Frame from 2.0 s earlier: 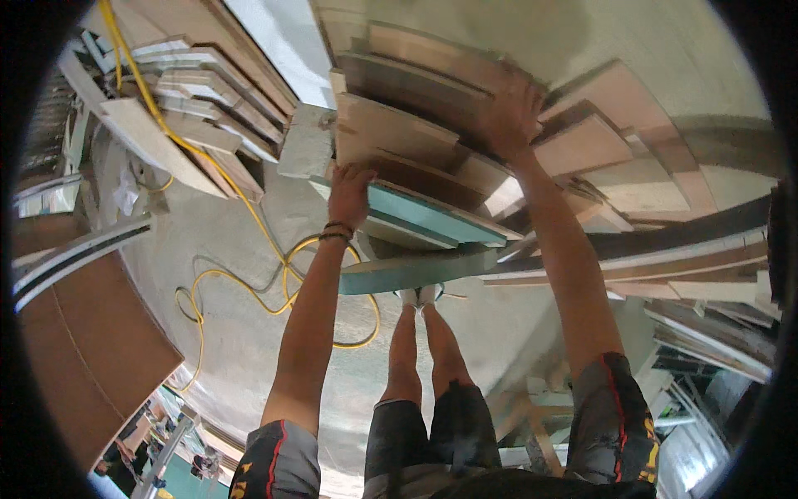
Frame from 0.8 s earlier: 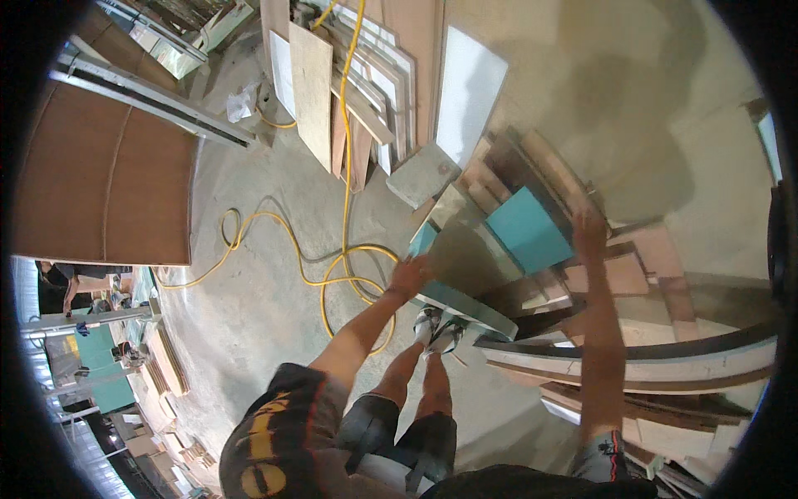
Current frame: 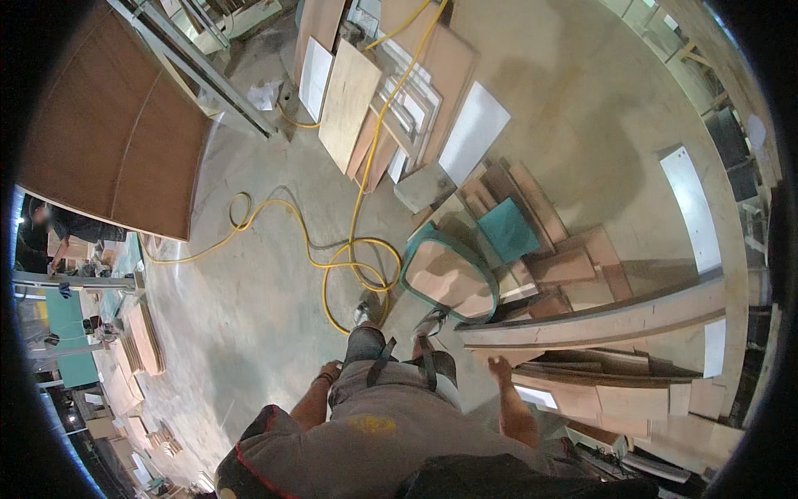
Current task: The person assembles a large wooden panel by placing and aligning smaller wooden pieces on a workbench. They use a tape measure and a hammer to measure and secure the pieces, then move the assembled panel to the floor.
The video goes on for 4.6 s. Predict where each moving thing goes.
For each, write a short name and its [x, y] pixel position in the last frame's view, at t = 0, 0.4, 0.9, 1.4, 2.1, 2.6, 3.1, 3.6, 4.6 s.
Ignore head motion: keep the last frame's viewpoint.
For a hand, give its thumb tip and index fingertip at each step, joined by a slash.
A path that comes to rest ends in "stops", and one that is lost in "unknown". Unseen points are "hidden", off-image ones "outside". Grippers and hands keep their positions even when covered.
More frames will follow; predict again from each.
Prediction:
pale rectangular plywood sheet: [348, 105] [348, 105] [348, 105] [348, 105] [351, 94] [334, 90] [326, 104] [326, 109] [332, 111]
narrow wooden strip: [394, 127] [394, 127] [394, 127] [394, 127] [394, 127] [394, 127] [394, 127] [365, 107] [359, 115]
left hand: [349, 374]/[346, 370] [312, 328]/[311, 327] [250, 310]/[254, 312] [265, 263]/[268, 266] [241, 159]/[242, 162] [320, 72]/[334, 56] [319, 81]/[322, 75] [324, 79]/[326, 71] [361, 62]/[364, 64]
right hand: [490, 363]/[497, 361] [450, 324]/[460, 323] [390, 299]/[398, 306] [373, 243]/[379, 246] [368, 80]/[384, 71] [340, 78]/[349, 80] [367, 116]/[383, 113] [359, 117]/[372, 110] [351, 125]/[357, 114]

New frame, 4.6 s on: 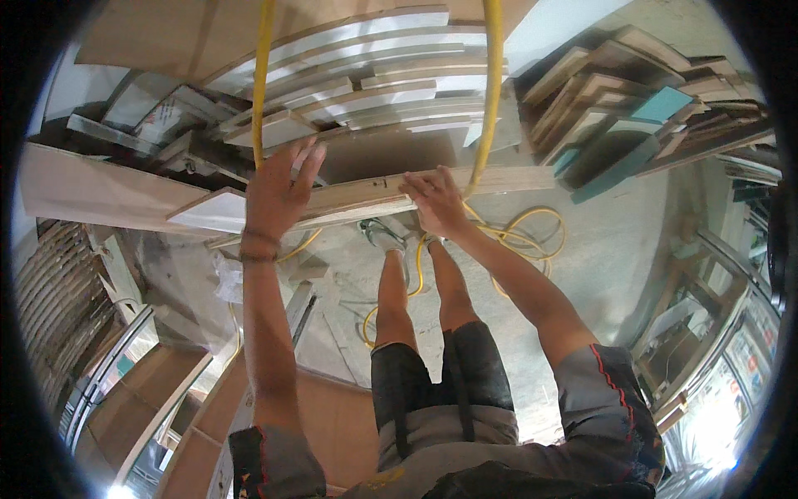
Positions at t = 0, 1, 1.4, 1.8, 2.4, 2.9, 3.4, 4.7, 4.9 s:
pale rectangular plywood sheet: [337, 217] [335, 217] [331, 218] [329, 213] [331, 207] [340, 179] [332, 165] [335, 175] [335, 175]
narrow wooden strip: [418, 187] [411, 184] [404, 186] [400, 182] [397, 176] [441, 150] [469, 139] stops
small white laminated panel: [214, 212] [214, 212] [214, 212] [214, 212] [214, 212] [214, 212] [214, 212] [230, 273] [231, 275]
left hand: [319, 156]/[309, 146] [381, 88]/[364, 70] [327, 98]/[313, 87] [310, 100]/[304, 88] [312, 123]/[305, 112] [303, 110]/[300, 110] [315, 209]/[307, 196] [260, 282]/[264, 275] [263, 283]/[268, 275]
right hand: [421, 205]/[403, 188] [417, 209]/[402, 188] [416, 208]/[403, 187] [416, 207]/[405, 183] [413, 202]/[409, 171] [409, 184]/[413, 154] [413, 167]/[413, 134] [433, 275]/[437, 262] [438, 278]/[445, 267]

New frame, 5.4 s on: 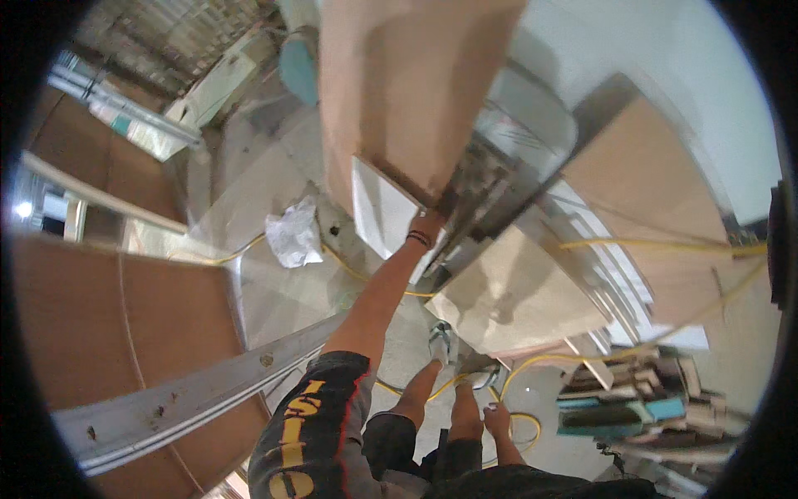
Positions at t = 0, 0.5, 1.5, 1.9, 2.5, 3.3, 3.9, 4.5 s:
small white laminated panel: [387, 215] [414, 248] [414, 248] [414, 248] [414, 248] [414, 248] [414, 248] hidden
left hand: [430, 236]/[438, 216] [427, 367]/[430, 352] [514, 467]/[511, 448] [500, 445]/[500, 430] [597, 472]/[593, 461] [611, 487]/[611, 481] unknown
right hand: [485, 407]/[490, 403] [474, 446]/[478, 441] outside outside outside outside outside [660, 485]/[660, 483]

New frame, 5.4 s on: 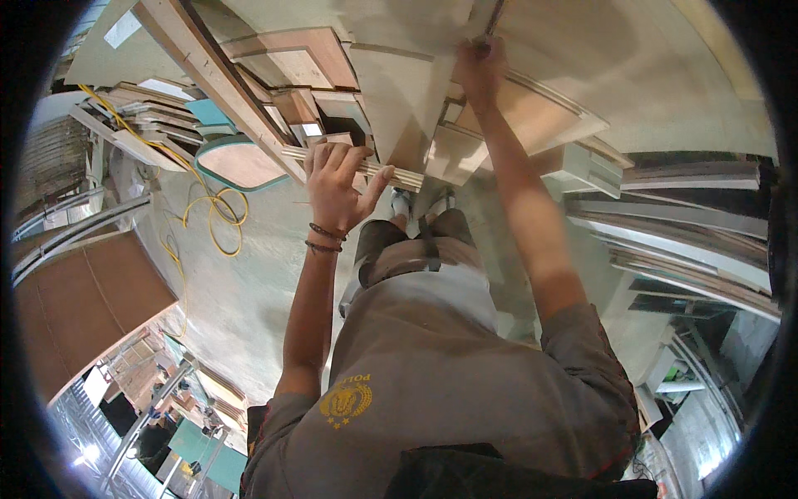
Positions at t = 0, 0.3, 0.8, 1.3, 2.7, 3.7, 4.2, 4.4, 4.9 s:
bunch of thin plywood boards: [355, 167] [368, 171] [372, 181] [381, 191] [328, 211] [385, 119] [408, 88] [401, 78] [401, 78]
long pale plywood plank: [399, 94] [391, 93] [377, 119] [386, 162] [369, 154] [612, 236] [598, 284] [592, 274] [508, 199]
left hand: [391, 170]/[369, 156] [391, 179]/[370, 149] [383, 185]/[362, 117] [378, 197]/[361, 161] [364, 206]/[366, 161] [407, 100]/[380, 100] [422, 40]/[425, 19] [436, 140]/[431, 107] [449, 218]/[442, 190]
right hand: [456, 48]/[470, 40] [417, 78]/[420, 54] [404, 121]/[403, 112] [403, 146]/[402, 143] [390, 176]/[398, 154] [610, 292]/[608, 269] [627, 335]/[617, 316] [631, 323]/[616, 305] [599, 233]/[596, 211]

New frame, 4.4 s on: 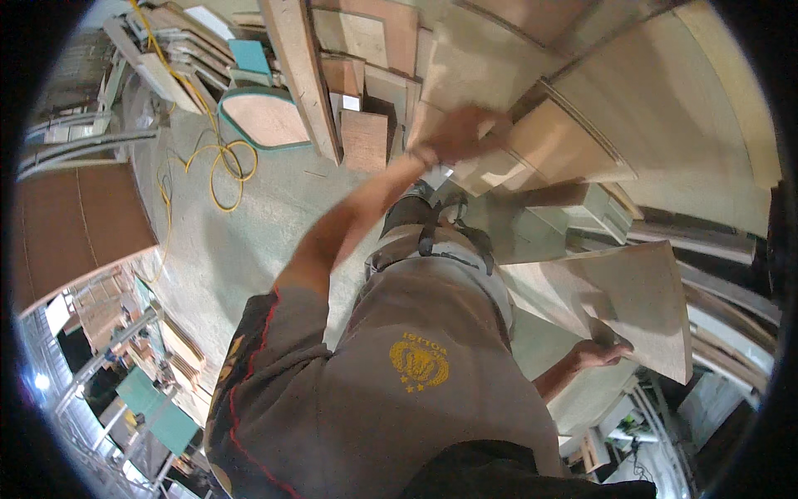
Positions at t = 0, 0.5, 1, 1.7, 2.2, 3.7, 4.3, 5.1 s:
long pale plywood plank: [605, 299] [576, 215] [351, 200] [182, 265] [145, 309] [180, 433] [211, 446] [248, 482]
left hand: [505, 147]/[506, 116] [495, 221]/[487, 194] [337, 185]/[335, 172] [159, 263]/[166, 272] [144, 316]/[158, 325] [211, 426]/[220, 427] [248, 440]/[254, 437] [277, 480]/[277, 475]
right hand: [630, 348]/[618, 331] [630, 262]/[627, 245] [456, 241]/[472, 151] [148, 172]/[168, 148] [121, 253]/[127, 247] [183, 426]/[185, 424] [204, 443]/[205, 440] [243, 475]/[246, 473]

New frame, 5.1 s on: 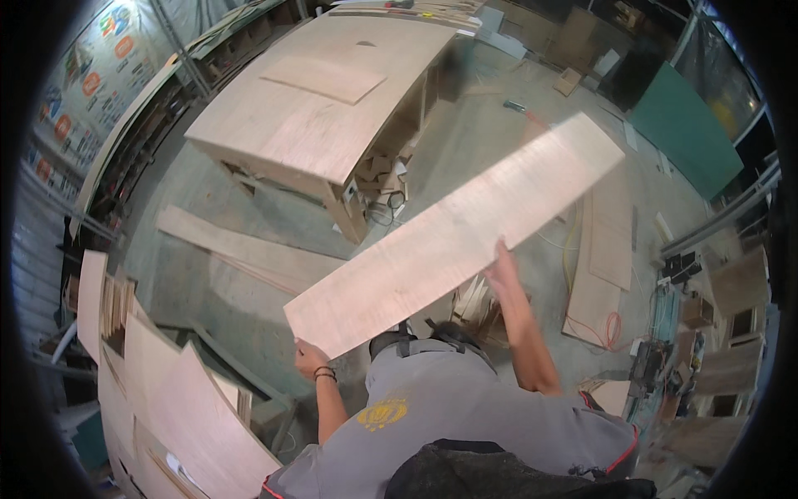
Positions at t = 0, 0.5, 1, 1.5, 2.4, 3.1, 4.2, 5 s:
long pale plywood plank: [461, 237] [398, 129] [395, 98] [413, 77] [424, 47] stops
yellow tape measure: hidden [425, 16] [425, 16] [425, 16] hidden [444, 34] [471, 60] [469, 45]
left hand: [297, 340]/[307, 348] [295, 257]/[299, 269] [325, 203]/[322, 227] [352, 156]/[345, 176] [435, 53]/[425, 55] [441, 29]/[442, 34] [419, 42]/[415, 42] [397, 52]/[391, 53]
right hand: [498, 239]/[488, 238] [420, 124]/[416, 131] [409, 97]/[406, 105] [429, 76]/[433, 85] [421, 24]/[419, 23] [445, 32]/[443, 32] [467, 52]/[467, 49] [462, 37]/[464, 37]

